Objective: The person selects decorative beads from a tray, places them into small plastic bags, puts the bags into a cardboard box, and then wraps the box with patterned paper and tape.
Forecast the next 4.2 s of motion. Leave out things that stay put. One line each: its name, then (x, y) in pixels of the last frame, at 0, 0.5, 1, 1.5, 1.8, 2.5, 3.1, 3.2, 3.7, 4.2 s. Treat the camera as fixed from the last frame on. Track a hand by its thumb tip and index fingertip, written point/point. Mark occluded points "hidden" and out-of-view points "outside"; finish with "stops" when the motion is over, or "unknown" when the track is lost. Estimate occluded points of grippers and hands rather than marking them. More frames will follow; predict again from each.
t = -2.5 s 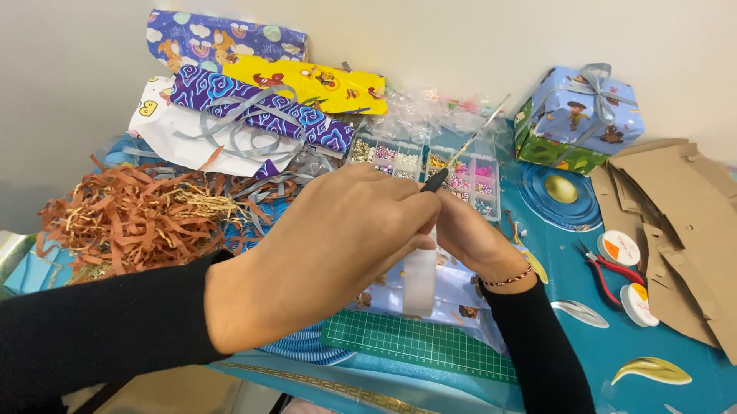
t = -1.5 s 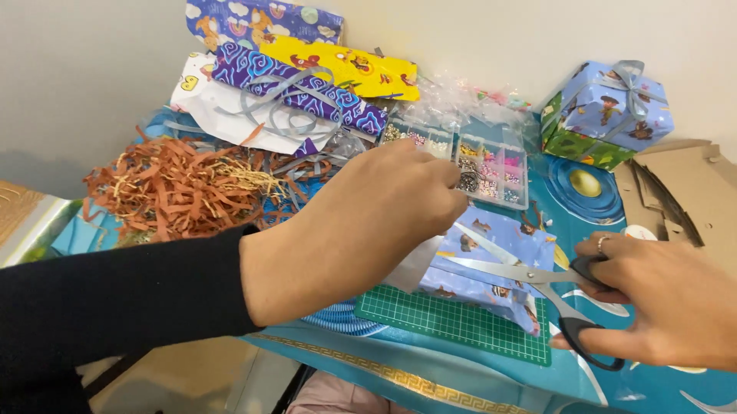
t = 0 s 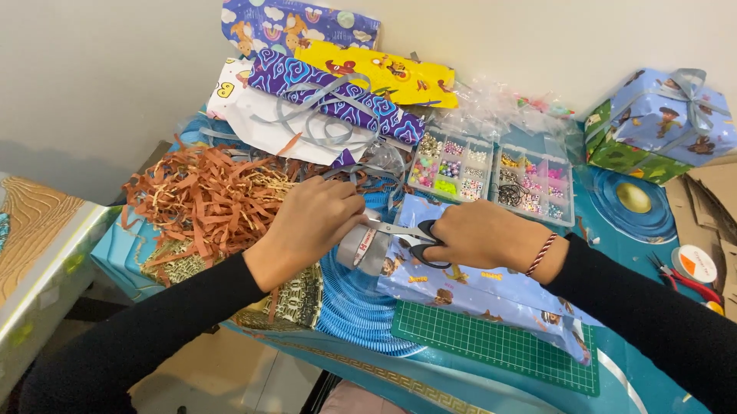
black-handled scissors: (405, 233) (424, 236) (690, 277) (668, 330) stops
roll of clear tape: (364, 248) (367, 241) (346, 215) stops
box in blue cartoon wrapping paper: (484, 278) (484, 278) (484, 278) (484, 278) (484, 278) (484, 278) (511, 278) stops
left hand: (361, 218)/(355, 212) (365, 264)/(372, 251) (341, 251)/(342, 219) (455, 380)/(436, 353) outside (499, 347)/(515, 311) (464, 301)/(485, 289) (467, 302)/(483, 291) (473, 303)/(482, 292) (385, 243)/(371, 236)
right hand: (420, 254)/(459, 254) (438, 255)/(477, 264) (701, 295)/(701, 338) (694, 349)/(698, 362) (670, 356)/(683, 360) (547, 356)/(556, 335) (512, 321)/(509, 324) (511, 322)/(510, 328) (505, 323)/(515, 327) (510, 317)/(512, 307)

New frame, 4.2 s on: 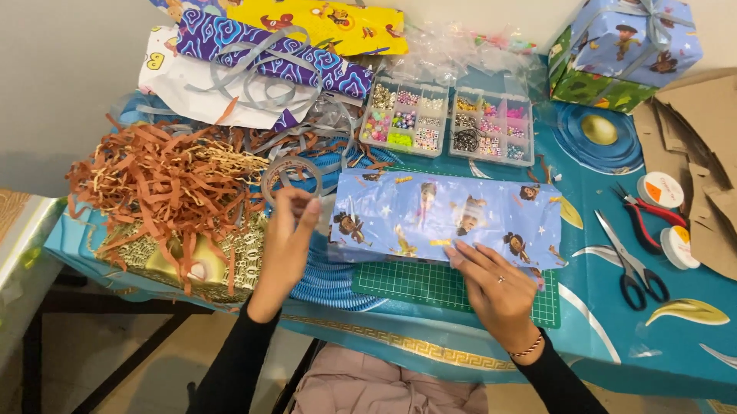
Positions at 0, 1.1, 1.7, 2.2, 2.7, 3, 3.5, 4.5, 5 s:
box in blue cartoon wrapping paper: (447, 221) (443, 243) (443, 245) (442, 246) (447, 241) (448, 242) (448, 234) stops
left hand: (316, 205)/(313, 200) (368, 329)/(334, 331) (344, 325)/(338, 320) (350, 253)/(332, 259) (383, 266)/(389, 258) (380, 261)/(393, 259) (369, 252)/(381, 256) (379, 244)/(392, 232) (371, 271)/(351, 267)
right hand: (457, 265)/(454, 255) (477, 285)/(476, 275) (480, 287)/(475, 280) (477, 287)/(476, 278) (481, 284)/(478, 279) (481, 283)/(477, 277) (477, 279)/(473, 269) (467, 284)/(467, 264) (473, 280)/(469, 260)

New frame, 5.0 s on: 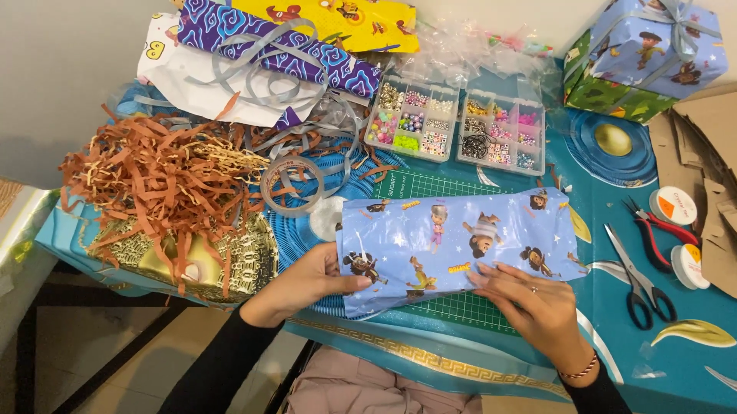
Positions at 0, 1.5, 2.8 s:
left hand: (373, 282)/(352, 277) (432, 303)/(456, 277) (457, 287)/(455, 274)
right hand: (479, 295)/(477, 275) (478, 294)/(489, 271) (531, 295)/(548, 287)

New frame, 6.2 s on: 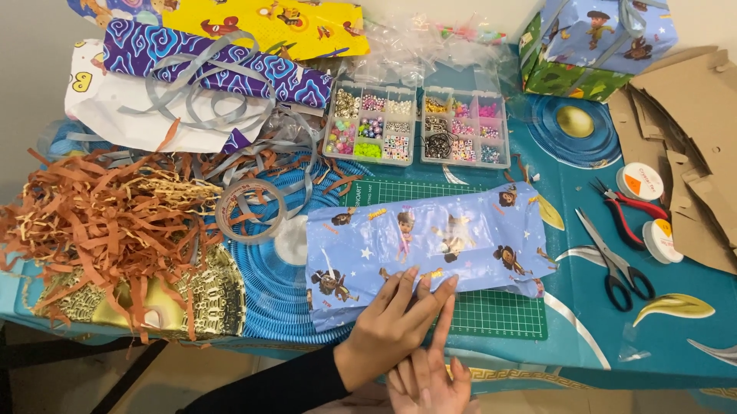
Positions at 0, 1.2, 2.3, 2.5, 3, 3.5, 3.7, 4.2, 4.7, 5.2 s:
box in blue cartoon wrapping paper: (426, 250) (429, 254) (426, 253) (437, 264) (442, 266) (456, 279) (458, 281) (455, 285) (453, 283) (456, 273)
left hand: (429, 293)/(439, 282) (433, 301)/(453, 282) (379, 324)/(393, 308) (368, 366)/(380, 351) (352, 327)/(314, 263) (366, 352)/(359, 324) outside/(377, 383) (407, 332)/(423, 324) (424, 337)/(441, 302) (407, 324)/(392, 298)
right hand: (460, 353)/(440, 295) (455, 338)/(462, 294) (456, 293)/(438, 286) (478, 294)/(453, 293) (444, 364)/(486, 329) (439, 411)/(457, 366) (469, 403)/(456, 386) outside/(443, 412) (465, 350)/(464, 313) (458, 336)/(456, 312)

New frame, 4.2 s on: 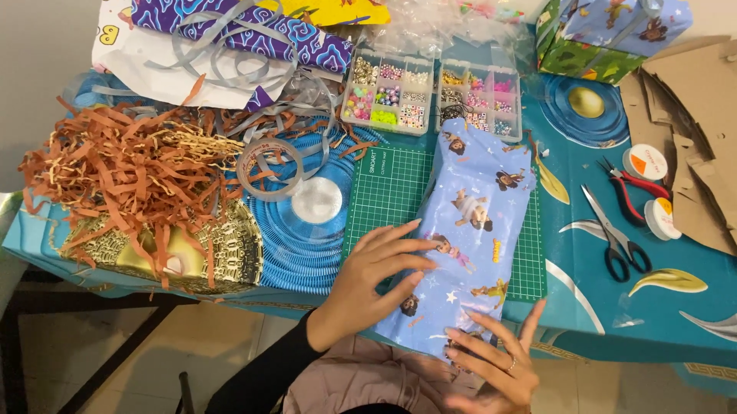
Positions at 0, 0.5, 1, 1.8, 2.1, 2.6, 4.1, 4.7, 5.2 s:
box in blue cartoon wrapping paper: (466, 236) (463, 237) (466, 230) (465, 225) (464, 224) (463, 220) (400, 231) (391, 234) (387, 228)
left hand: (419, 276)/(434, 271) (433, 284)/(451, 252) (417, 276)/(404, 252) (417, 273)/(401, 275) (409, 268)/(402, 280) (420, 299)/(406, 284) (386, 305)/(395, 261) (389, 315)/(390, 310) (380, 313)/(383, 315)
right hand: (465, 391)/(448, 353) (470, 301)/(472, 266) (465, 287)/(464, 263) (441, 281)/(456, 244) (421, 275)/(451, 244) (413, 261)/(448, 246) (437, 313)/(438, 309) (412, 312)/(416, 324) (399, 298)/(401, 310)

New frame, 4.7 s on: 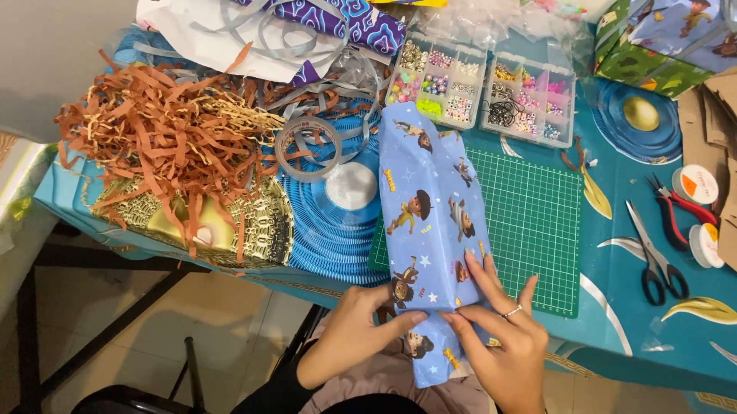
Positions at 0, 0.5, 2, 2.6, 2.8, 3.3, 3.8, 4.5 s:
box in blue cartoon wrapping paper: (433, 229) (430, 221) (438, 199) (433, 200) (429, 200) (425, 201) (419, 205) (413, 205)
left hand: (424, 311)/(421, 305) (415, 308)/(415, 310) (426, 325)/(393, 334) (402, 277)/(385, 297) (394, 268)/(378, 295) (394, 273)/(382, 296) (401, 292)/(394, 315) (420, 326)/(407, 339)
right hand: (450, 311)/(452, 323) (438, 295)/(438, 308) (432, 266)/(434, 274) (428, 269)/(429, 274) (421, 276)/(428, 281) (429, 273)/(427, 279) (438, 270)/(432, 276) (428, 274)/(428, 277)

